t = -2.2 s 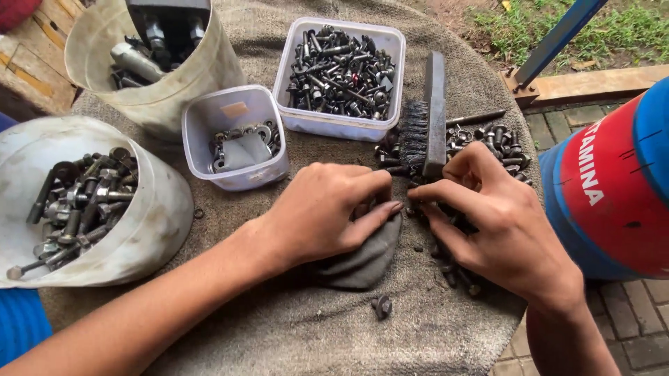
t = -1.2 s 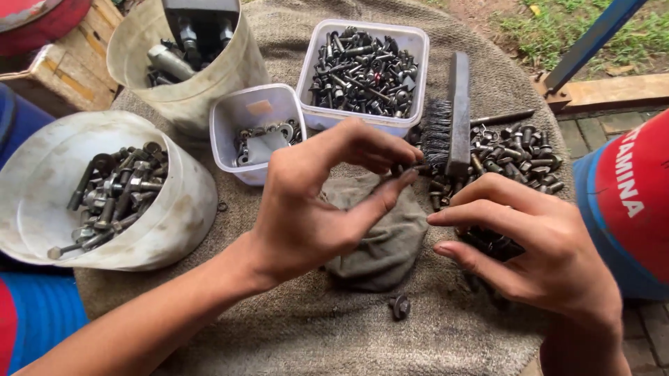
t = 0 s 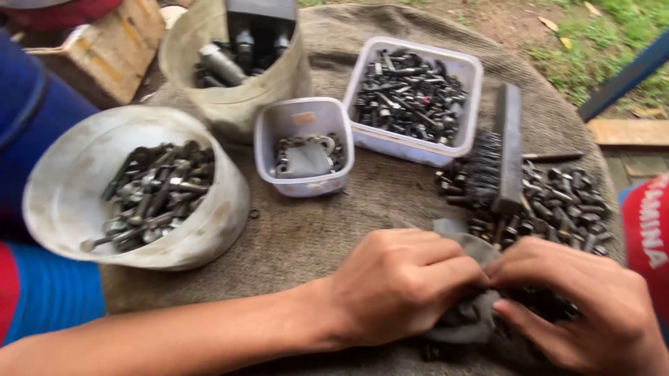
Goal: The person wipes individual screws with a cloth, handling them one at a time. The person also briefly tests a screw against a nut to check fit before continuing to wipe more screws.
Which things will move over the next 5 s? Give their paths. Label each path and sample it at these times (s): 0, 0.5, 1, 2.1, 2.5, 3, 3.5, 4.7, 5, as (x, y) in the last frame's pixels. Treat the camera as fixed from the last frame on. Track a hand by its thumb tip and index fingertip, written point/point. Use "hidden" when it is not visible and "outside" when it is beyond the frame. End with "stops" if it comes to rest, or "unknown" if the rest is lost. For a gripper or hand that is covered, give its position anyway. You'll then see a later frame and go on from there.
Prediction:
grey-green cloth rag: (465, 298) (484, 288) (421, 260) (447, 285) (495, 280) (394, 95) (365, 157) (369, 146) (374, 149)
left hand: (473, 279)/(469, 284) (468, 299)/(491, 291) (163, 163)/(108, 123) (460, 199)/(459, 198) (433, 161)/(440, 158) (359, 9)/outside (313, 124)/(349, 106) (333, 111)/(353, 93) (331, 91)/(351, 87)
right hand: (495, 308)/(491, 286) (512, 307)/(503, 290) (481, 282)/(479, 293) (494, 332)/(483, 315) (555, 259)/(537, 246) (436, 31)/outside (376, 135)/(368, 101) (374, 123)/(373, 70) (379, 110)/(382, 82)

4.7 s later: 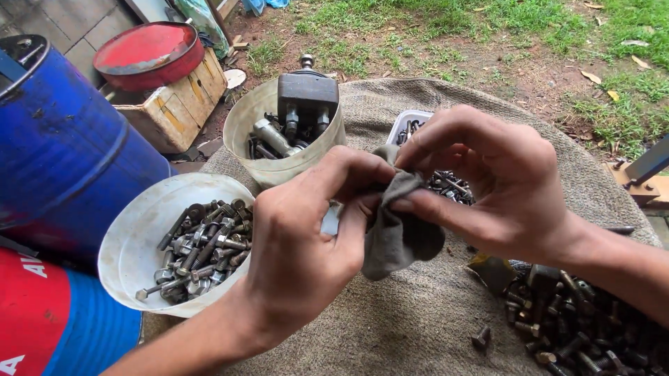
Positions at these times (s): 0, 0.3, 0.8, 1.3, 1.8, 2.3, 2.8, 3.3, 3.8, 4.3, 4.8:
grey-green cloth rag: (400, 225) (405, 227) (398, 219) (413, 219) (414, 217) (413, 224) (412, 224) (402, 230) (401, 236) (429, 211) (444, 192)
left hand: (367, 192)/(386, 180) (366, 176)/(384, 176) (371, 177)/(385, 175) (388, 185)/(390, 181) (384, 180)/(384, 175) (389, 195)/(388, 195) (387, 181)/(378, 184) (376, 180)/(381, 174) (379, 182)/(390, 181) (369, 178)/(392, 175) (195, 245)/(221, 234)
right hand: (406, 202)/(405, 157) (410, 189)/(414, 166) (409, 192)/(402, 153) (420, 196)/(422, 164) (426, 191)/(417, 152) (425, 194)/(417, 167) (428, 188)/(425, 163) (413, 202)/(407, 163) (406, 210)/(404, 177) (444, 147)/(414, 141) (452, 128)/(424, 123)

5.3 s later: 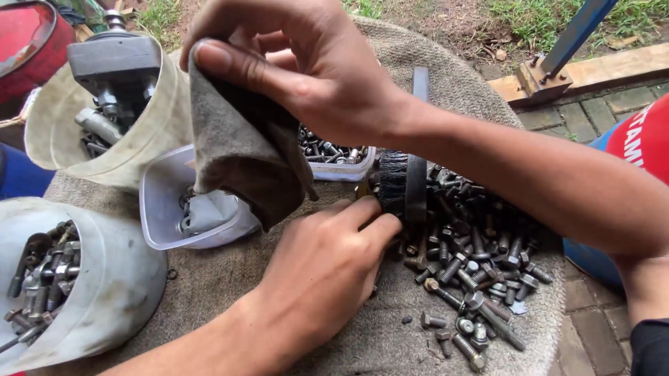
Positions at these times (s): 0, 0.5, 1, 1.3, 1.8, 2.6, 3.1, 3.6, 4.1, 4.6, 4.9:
grey-green cloth rag: (246, 141) (236, 155) (211, 152) (216, 135) (198, 189) (217, 217) (231, 209) (218, 216) (205, 205) (203, 216) (208, 223)
steel hex screw: hidden hidden hidden outside (124, 169) (117, 173) (143, 169) (149, 173) (126, 157) hidden hidden
left hand: (368, 241)/(384, 237) (408, 256)/(394, 239) (381, 266)/(367, 259) (25, 144)/outside (112, 177)/(96, 163) (114, 176)/(65, 146) (132, 177)/(128, 161) (138, 186)/(142, 171) (127, 168)/(118, 159) (74, 181)/(114, 174) (47, 210)/(116, 188)
right hand: (200, 59)/(195, 64) (187, 84)/(182, 88) (172, 68)/(164, 66) (191, 60)/(175, 19) (182, 130)/(189, 83) (201, 172)/(202, 127) (209, 161)/(195, 127) (204, 182)/(192, 142) (178, 126)/(178, 99) (182, 164)/(170, 133) (181, 161)/(175, 145)

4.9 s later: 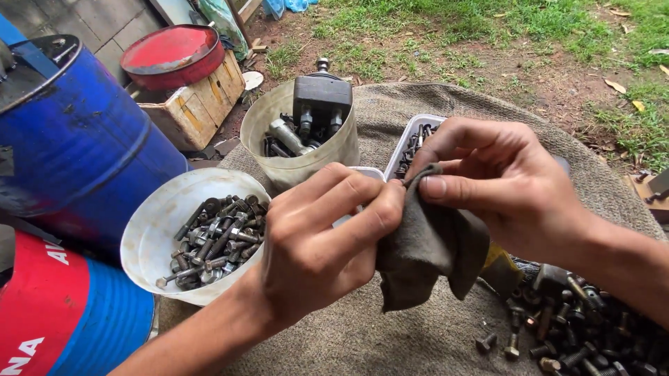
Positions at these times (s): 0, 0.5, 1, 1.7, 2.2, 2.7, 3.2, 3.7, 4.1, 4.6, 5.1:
grey-green cloth rag: (429, 242) (417, 239) (427, 216) (417, 227) (418, 222) (413, 230) (424, 209) (440, 204) (441, 199) (441, 199) (406, 186)
steel hex screw: hidden hidden (403, 185) (393, 175) (390, 178) (393, 185) hidden hidden hidden hidden hidden
brassy-headed hex screw: (512, 346) (512, 346) (512, 346) (512, 346) (512, 346) (512, 346) (512, 346) (512, 346) (504, 351) (493, 358) (483, 324)
left hand: (379, 200)/(404, 197) (404, 203)/(401, 214) (397, 193)/(396, 183) (391, 192)/(386, 205) (381, 186)/(390, 173) (373, 182)/(394, 179) (236, 201)/(226, 200) (299, 299)/(294, 266) (467, 346)/(502, 352) (467, 347)/(487, 341) (473, 333)/(482, 317)
right hand: (431, 190)/(419, 177) (420, 207)/(417, 175) (434, 174)/(430, 125) (415, 190)/(405, 164) (428, 184)/(415, 155) (412, 204)/(410, 167) (419, 167)/(424, 146) (416, 155)/(424, 150) (423, 148)/(428, 138) (417, 151)/(424, 136) (384, 151)/(395, 151)

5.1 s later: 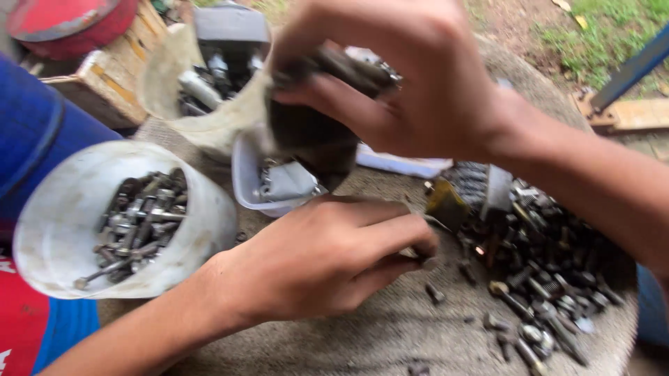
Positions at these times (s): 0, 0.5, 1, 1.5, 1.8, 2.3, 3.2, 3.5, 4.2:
grey-green cloth rag: (319, 120) (328, 125) (329, 139) (319, 159) (322, 157) (315, 162) (330, 158) (328, 136) (326, 142)
brassy-headed hex screw: (420, 257) (240, 80) hidden hidden hidden hidden hidden (278, 111) (276, 101)
left hand: (414, 267)/(419, 250) (248, 95)/(229, 73) (270, 106)/(266, 91) (259, 106)/(268, 105) (264, 110)/(264, 100) (261, 111)/(262, 119) (280, 123)/(281, 110) (268, 111)/(271, 103) (275, 109)/(267, 92)
right hand: (282, 78)/(299, 77) (337, 63)/(330, 41) (328, 91)/(321, 25) (310, 132)/(301, 84) (307, 112)/(303, 80) (312, 119)/(296, 81) (325, 109)/(318, 86) (313, 82)/(315, 55) (316, 92)/(313, 48)

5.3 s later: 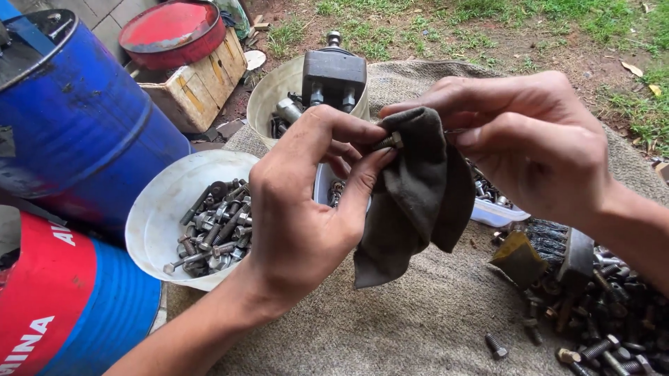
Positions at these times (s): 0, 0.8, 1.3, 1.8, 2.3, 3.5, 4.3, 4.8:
grey-green cloth rag: (413, 196) (414, 206) (419, 205) (419, 215) (428, 210) (427, 214) (429, 219) (430, 223)
brassy-headed hex screw: (388, 142) (386, 147) (388, 147) (389, 147) (391, 147) (396, 149) stops
left hand: (383, 148)/(377, 141) (387, 149)/(382, 147) (389, 155)/(390, 148) (385, 154)/(386, 159) (394, 157)/(389, 167) (397, 161)/(392, 162) (396, 161)/(396, 168) (396, 163)/(389, 172)
right hand: (468, 142)/(403, 107) (415, 168)/(402, 111) (411, 158)/(402, 125) (412, 167)/(405, 134) (417, 160)/(411, 127) (419, 166)/(414, 129) stops

